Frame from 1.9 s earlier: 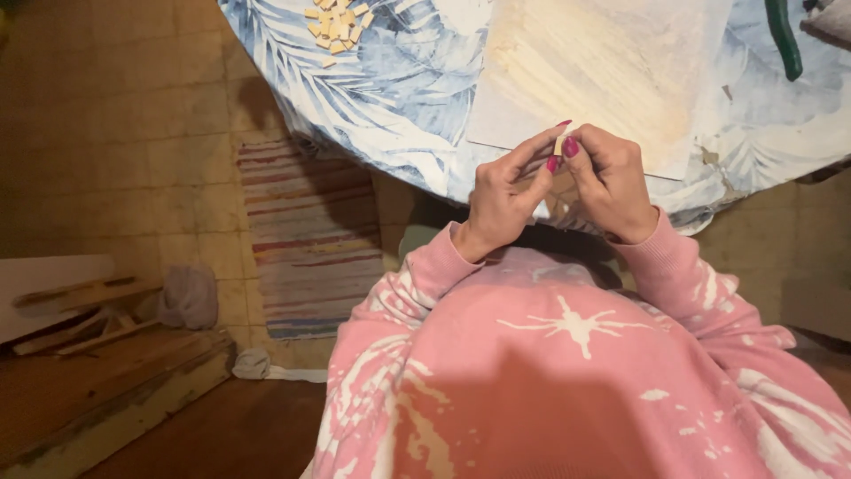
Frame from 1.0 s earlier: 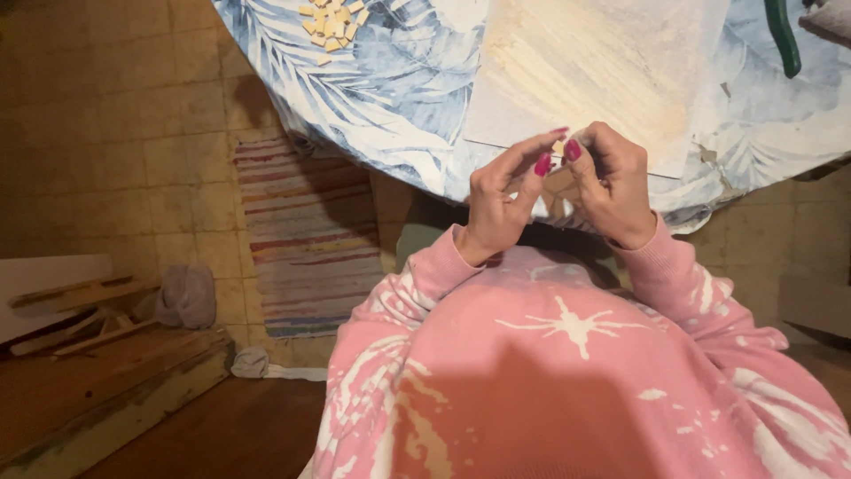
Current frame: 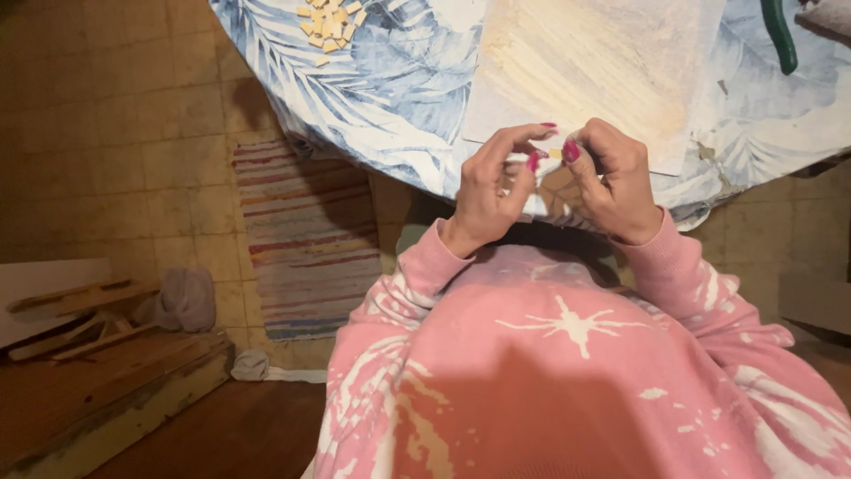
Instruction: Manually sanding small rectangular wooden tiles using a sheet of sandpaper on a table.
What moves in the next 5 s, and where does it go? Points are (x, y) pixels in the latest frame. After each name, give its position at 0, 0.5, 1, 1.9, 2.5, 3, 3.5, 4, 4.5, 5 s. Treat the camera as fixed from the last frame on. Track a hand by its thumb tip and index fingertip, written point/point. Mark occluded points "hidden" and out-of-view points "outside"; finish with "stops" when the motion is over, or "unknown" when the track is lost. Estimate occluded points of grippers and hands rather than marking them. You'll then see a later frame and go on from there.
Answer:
sheet of sandpaper: (588, 64) (588, 64) (588, 64) (588, 64) (588, 64) (588, 64) (588, 64) (588, 64) (588, 64) (608, 35)
left hand: (529, 163)/(546, 126) (541, 163)/(550, 132) (541, 162)/(545, 133) (542, 163)/(542, 119) (541, 164)/(549, 123) (543, 167)/(547, 124) (541, 169)/(545, 127) (548, 173)/(548, 138) (541, 167)/(542, 141) (551, 219)/(542, 151)
right hand: (566, 147)/(574, 154) (572, 139)/(571, 152) (574, 141)/(565, 152) (564, 145)/(558, 149) (565, 149)/(548, 153) (572, 150)/(550, 149) (576, 146)/(550, 155) (564, 148)/(545, 156) (562, 149)/(560, 161) (496, 83)/(493, 67)

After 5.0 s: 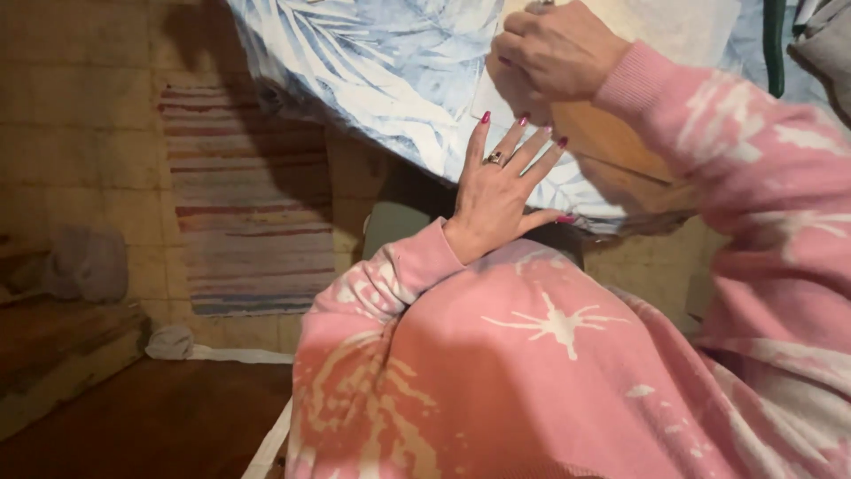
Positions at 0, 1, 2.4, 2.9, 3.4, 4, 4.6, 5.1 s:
small rectangular wooden tile: hidden hidden (547, 96) hidden hidden hidden hidden (596, 104)
sheet of sandpaper: (632, 33) (603, 61) (624, 50) (617, 50) (612, 50) (612, 44) (608, 43) (638, 54)
left hand: (559, 216)/(558, 146) (555, 227)/(558, 144) (539, 122)/(547, 74) (557, 196)/(560, 129) (559, 212)/(558, 133) (560, 218)/(555, 132) (560, 218)/(553, 133) (584, 134)/(601, 88)
right hand: (513, 69)/(511, 52) (612, 159)/(604, 149) (556, 92)/(552, 99) (586, 118)/(596, 117) (584, 114)/(584, 107) (578, 112)/(575, 99) (597, 123)/(593, 107) (602, 99)/(591, 114)

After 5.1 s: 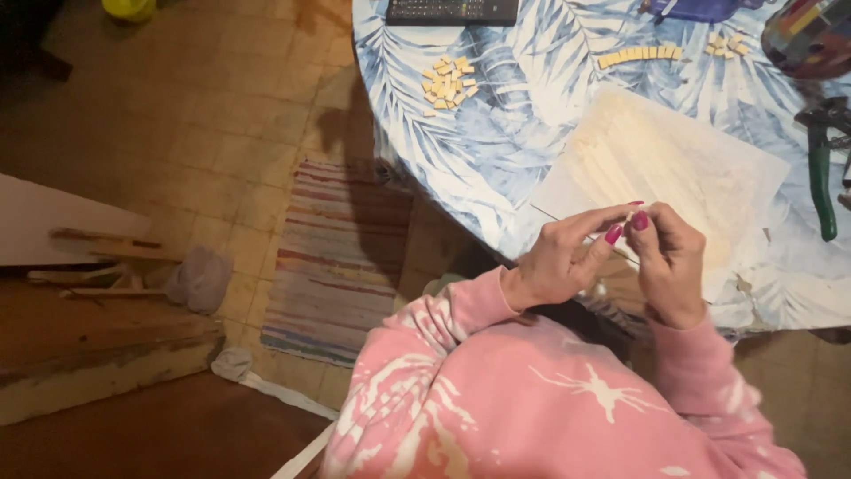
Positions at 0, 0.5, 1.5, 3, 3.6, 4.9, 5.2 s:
small rectangular wooden tile: (629, 218) (625, 214) (618, 205) (611, 221) hidden hidden hidden
left hand: (615, 235)/(631, 205) (619, 227)/(625, 221) (608, 222)/(621, 193) (600, 237)/(612, 209) (603, 299)/(612, 244) (594, 314)/(604, 248) (600, 309)/(605, 244)
right hand: (636, 218)/(627, 228) (623, 229)/(613, 227) (633, 209)/(615, 204) (622, 222)/(604, 222) (650, 249)/(653, 245) (624, 240)/(630, 225) (653, 222)/(656, 222)

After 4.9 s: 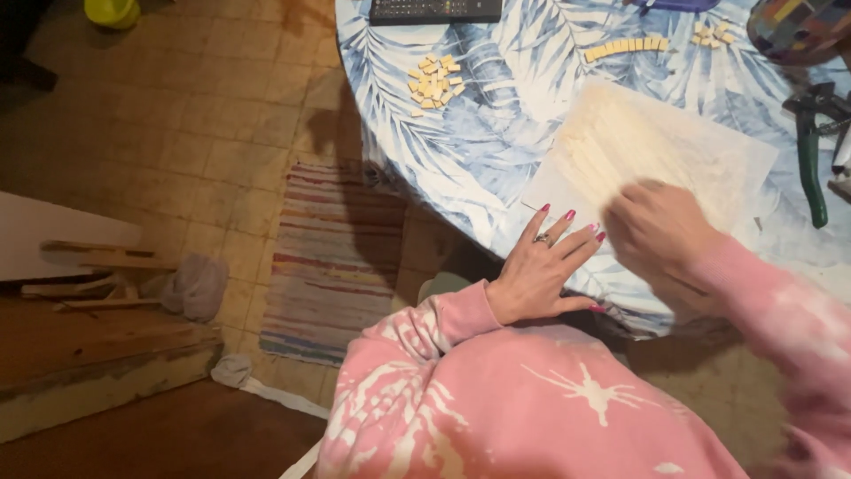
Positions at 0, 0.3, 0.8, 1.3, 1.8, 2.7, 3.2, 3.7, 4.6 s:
small rectangular wooden tile: hidden hidden (608, 139) (591, 148) (593, 148) (592, 158) (593, 166) hidden hidden
sheet of sandpaper: (648, 173) (645, 174) (672, 173) (672, 173) (672, 173) (672, 173) (672, 173) (672, 173) (626, 169)
left hand: (590, 305)/(596, 239) (595, 299)/(597, 234) (584, 168)/(596, 115) (574, 168)/(591, 131) (570, 176)/(580, 143) (582, 180)/(580, 155) (587, 191)/(592, 149) (588, 208)/(595, 170) (600, 297)/(597, 226)
right hand: (616, 230)/(621, 214) (644, 210)/(647, 211) (618, 144)/(609, 157) (601, 153)/(593, 163) (599, 160)/(595, 158) (602, 160)/(599, 164) (600, 165)/(599, 178) (599, 187)/(593, 190) (632, 213)/(640, 218)

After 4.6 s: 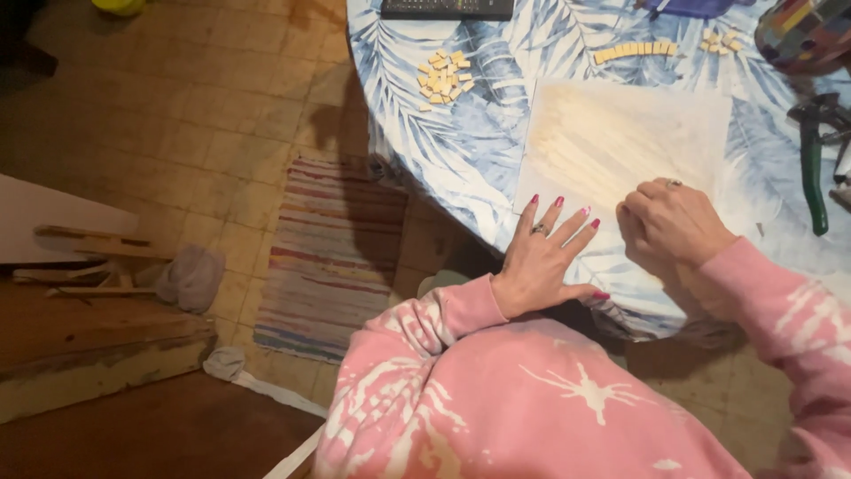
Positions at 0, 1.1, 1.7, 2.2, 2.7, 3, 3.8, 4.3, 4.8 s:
left hand: (597, 293)/(595, 223) (583, 304)/(592, 231) (584, 307)/(593, 233) (583, 311)/(594, 237) (583, 311)/(592, 237) (582, 310)/(589, 234) (583, 196)/(598, 161) (583, 204)/(599, 168) (566, 208)/(582, 182)
right hand: (629, 212)/(638, 217) (580, 198)/(588, 194) (588, 210)/(591, 202) (571, 200)/(571, 186) (576, 209)/(576, 192) (636, 250)/(638, 242) (600, 181)/(600, 190) (596, 192)/(594, 195) (604, 190)/(612, 187)

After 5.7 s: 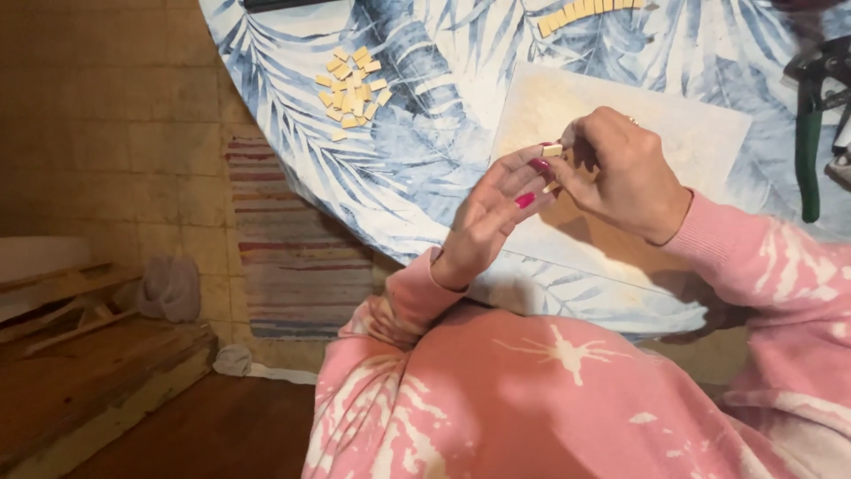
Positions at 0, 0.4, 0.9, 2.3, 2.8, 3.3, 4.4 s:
small rectangular wooden tile: hidden hidden hidden hidden (516, 164) (518, 198) hidden
sheet of sandpaper: (612, 173) (612, 173) (612, 173) (612, 173) (612, 173) (612, 173) (598, 137)
left hand: (520, 202)/(537, 149) (509, 201)/(510, 141) (519, 212)/(534, 177) (475, 237)/(482, 208) (514, 219)/(493, 159) (514, 216)/(518, 185) (561, 288)/(575, 216)
right hand: (547, 161)/(571, 145) (567, 68)/(577, 48) (560, 43)/(548, 8) (412, 78)/(405, 60) (528, 166)/(515, 163) (540, 185)/(524, 182) (607, 205)/(618, 206)

